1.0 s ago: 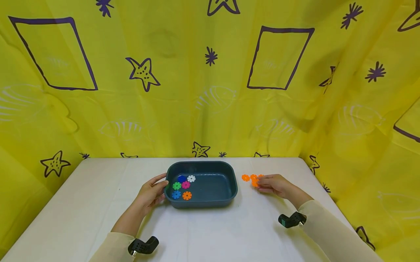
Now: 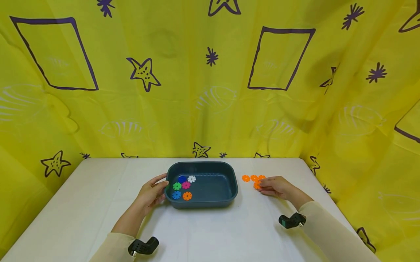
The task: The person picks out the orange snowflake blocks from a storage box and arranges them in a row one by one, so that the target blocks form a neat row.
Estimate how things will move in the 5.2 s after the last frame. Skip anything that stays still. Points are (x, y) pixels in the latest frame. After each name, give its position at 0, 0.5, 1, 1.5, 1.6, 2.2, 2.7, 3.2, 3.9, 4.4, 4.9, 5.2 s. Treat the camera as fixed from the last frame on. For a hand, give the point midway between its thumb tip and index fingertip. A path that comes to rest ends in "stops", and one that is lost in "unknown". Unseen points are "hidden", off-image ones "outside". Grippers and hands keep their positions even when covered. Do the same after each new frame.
right hand: (264, 184) (264, 185) (266, 186) (267, 186) (265, 185) (246, 177) (227, 180) (214, 187) (200, 193) (195, 193) (193, 194) (193, 195)

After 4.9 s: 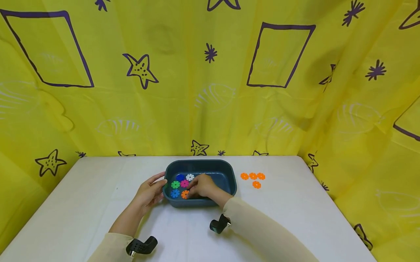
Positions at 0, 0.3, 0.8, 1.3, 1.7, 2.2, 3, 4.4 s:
orange snowflake block: (185, 194) (186, 194) (186, 194) (186, 193) (187, 193) (186, 193) (189, 191) (202, 189)
right hand: (192, 193) (191, 194) (191, 194) (192, 195) (193, 194) (193, 193) (195, 190) (207, 188)

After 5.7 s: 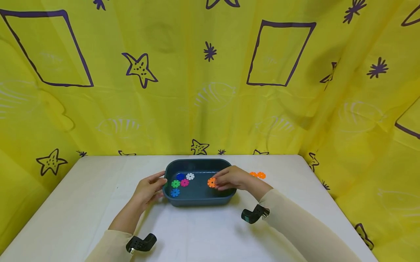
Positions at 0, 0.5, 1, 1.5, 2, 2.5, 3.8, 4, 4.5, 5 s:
orange snowflake block: (212, 183) (224, 180) (234, 179) (242, 179) (246, 180) (248, 183) stops
right hand: (219, 182) (231, 179) (240, 179) (248, 178) (253, 179) (254, 182) (254, 182) (256, 181) stops

